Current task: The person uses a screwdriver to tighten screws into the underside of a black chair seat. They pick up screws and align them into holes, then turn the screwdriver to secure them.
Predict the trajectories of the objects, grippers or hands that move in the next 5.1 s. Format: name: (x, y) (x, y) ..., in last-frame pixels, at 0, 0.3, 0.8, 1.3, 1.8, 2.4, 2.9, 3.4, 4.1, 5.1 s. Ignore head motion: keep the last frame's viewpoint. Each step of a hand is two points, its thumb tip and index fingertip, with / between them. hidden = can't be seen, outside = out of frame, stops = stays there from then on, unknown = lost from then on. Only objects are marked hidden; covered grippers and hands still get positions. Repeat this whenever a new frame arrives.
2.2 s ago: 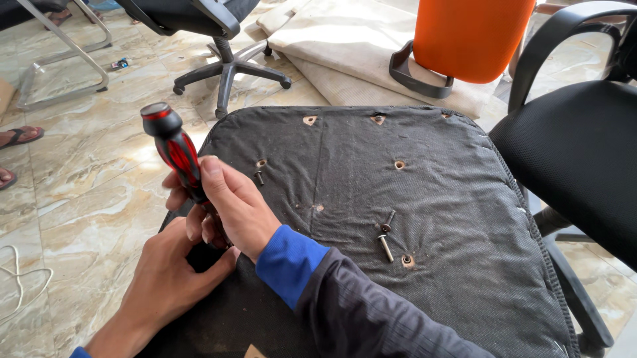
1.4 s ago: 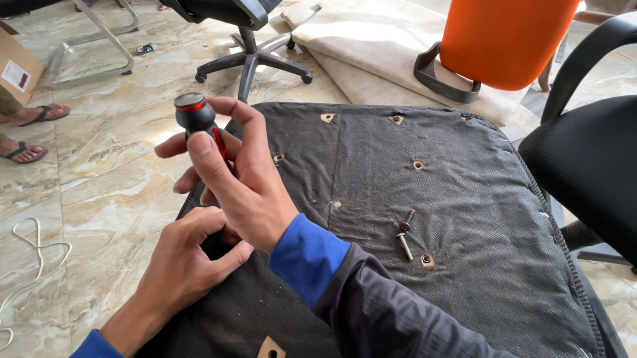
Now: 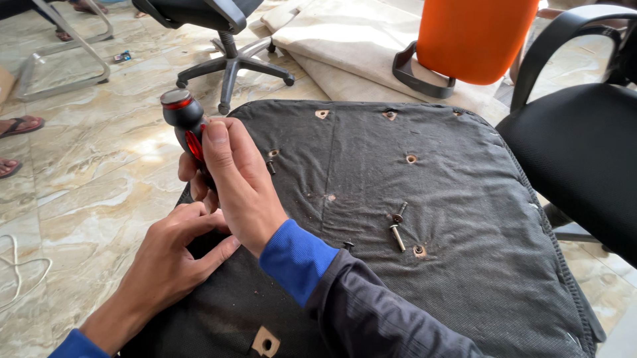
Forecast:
red and black screwdriver: (199, 154) (246, 131) (247, 135) (256, 146) (243, 152) (242, 153) (245, 148) (239, 151) (248, 153) (244, 158)
small dark screw: hidden hidden (267, 216) (259, 220) (254, 224) (253, 223) (252, 226) (252, 228) (250, 227) (250, 233)
left hand: (236, 244)/(231, 224) (256, 226)/(254, 210) (259, 225)/(258, 210) (254, 231)/(254, 215) (250, 234)/(247, 220) (248, 232)/(244, 220) (249, 240)/(245, 221) (248, 242)/(241, 222) stops
right hand: (215, 123)/(189, 135) (243, 109)/(241, 105) (256, 100)/(230, 110) (277, 103)/(244, 111) (261, 116)/(232, 131) (270, 109)/(219, 134) (267, 121)/(238, 140) (259, 134)/(236, 151) (275, 125)/(237, 148) (265, 131)/(223, 157)

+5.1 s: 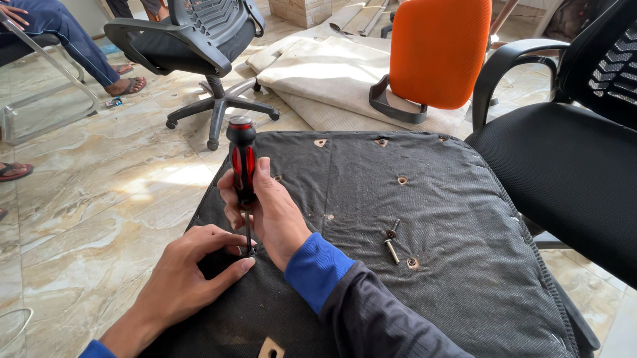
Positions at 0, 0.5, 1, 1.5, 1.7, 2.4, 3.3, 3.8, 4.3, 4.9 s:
red and black screwdriver: (245, 181) (253, 178) (240, 176) (226, 180) (221, 172) (209, 170) (207, 172) (201, 172) (208, 171) (229, 158)
left hand: (248, 265)/(245, 245) (247, 264)/(241, 245) (249, 259)/(240, 244) (246, 252)/(244, 233) (250, 248)/(247, 227) (252, 252)/(251, 230) (249, 248)/(246, 229) (250, 251)/(243, 221) (247, 255)/(239, 230) (250, 246)/(243, 233)
right hand: (264, 156)/(225, 181) (277, 155)/(241, 181) (248, 169)/(224, 178) (215, 176)/(211, 173) (201, 161)/(213, 149) (224, 136)/(186, 158) (220, 146)/(203, 163) (218, 150)/(204, 164) (228, 147)/(193, 170) (244, 142)/(216, 155)

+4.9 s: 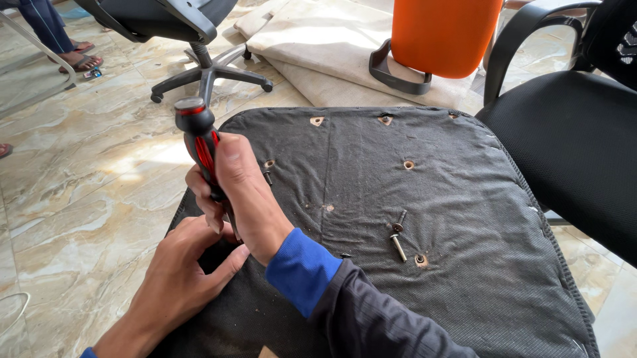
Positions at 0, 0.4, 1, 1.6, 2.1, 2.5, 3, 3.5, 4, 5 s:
red and black screwdriver: (209, 163) (188, 168) (197, 165) (201, 170) (182, 173) (209, 156) (194, 160) (183, 169) (183, 177) (180, 168)
right hand: (225, 145)/(194, 157) (207, 156)/(191, 168) (206, 159)/(194, 167) (222, 154)/(194, 178) (200, 169)/(193, 174) (227, 154)/(203, 169) (216, 159)/(195, 175) (204, 162)/(179, 184) (209, 160)/(179, 190) (197, 167)/(188, 169)

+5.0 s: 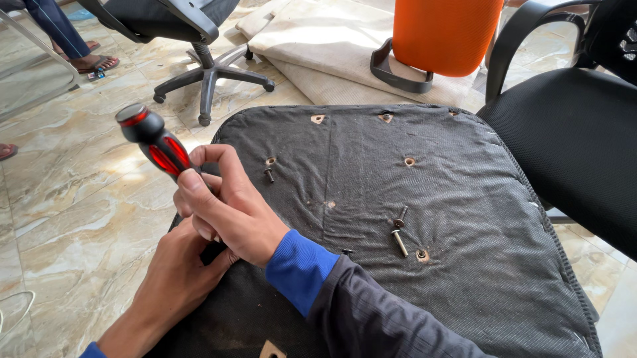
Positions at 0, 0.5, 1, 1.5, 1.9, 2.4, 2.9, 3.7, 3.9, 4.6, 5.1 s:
red and black screwdriver: (177, 167) (188, 160) (185, 163) (189, 167) (187, 170) (197, 165) (192, 158) (193, 159) (196, 162) (211, 156) (199, 161)
right hand: (194, 166)/(185, 168) (211, 164)/(191, 175) (208, 159)/(191, 175) (213, 156)/(183, 182) (213, 156)/(181, 184) (225, 151)/(185, 178) (214, 157)/(196, 175) (216, 157)/(192, 181) (225, 146)/(182, 182) (235, 141)/(189, 175) (230, 148)/(193, 177)

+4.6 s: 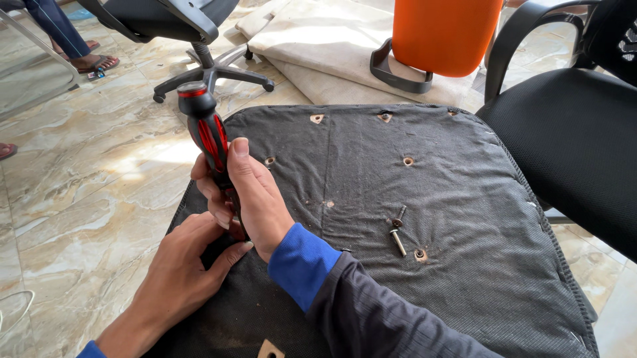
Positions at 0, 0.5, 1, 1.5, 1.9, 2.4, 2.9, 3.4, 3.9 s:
red and black screwdriver: (215, 151) (203, 155) (204, 149) (209, 153) (208, 151) (200, 151) (211, 144) (220, 143) (222, 147)
right hand: (239, 136)/(194, 170) (234, 143)/(197, 172) (234, 142)/(196, 171) (239, 137)/(191, 169) (239, 139)/(190, 173) (230, 147)/(196, 156) (234, 148)/(205, 161) (244, 144)/(211, 162) (249, 137)/(204, 169)

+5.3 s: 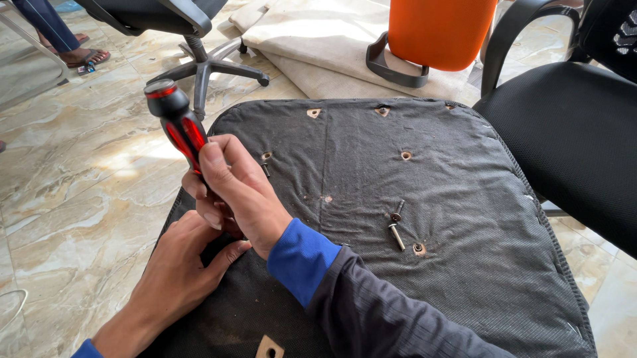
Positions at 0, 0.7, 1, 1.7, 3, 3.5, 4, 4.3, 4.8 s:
red and black screwdriver: (193, 148) (211, 139) (268, 134) (296, 126) (493, 162) (542, 237) (553, 307) (559, 309) (520, 340)
small dark screw: hidden (243, 240) (239, 232) (244, 244) (214, 219) stops
left hand: (246, 246)/(238, 230) (245, 248)/(234, 230) (240, 238)/(233, 223) (239, 252)/(242, 239) (374, 303)/(374, 249) (331, 318)/(334, 278) outside/(302, 328) outside/(317, 338) outside/(321, 329)
right hand: (224, 144)/(195, 167) (243, 130)/(192, 163) (286, 119)/(245, 134) (315, 106)/(277, 121) (555, 141)/(463, 132) outside/(520, 169) outside/(522, 228) outside/(519, 215) (633, 340)/(502, 249)

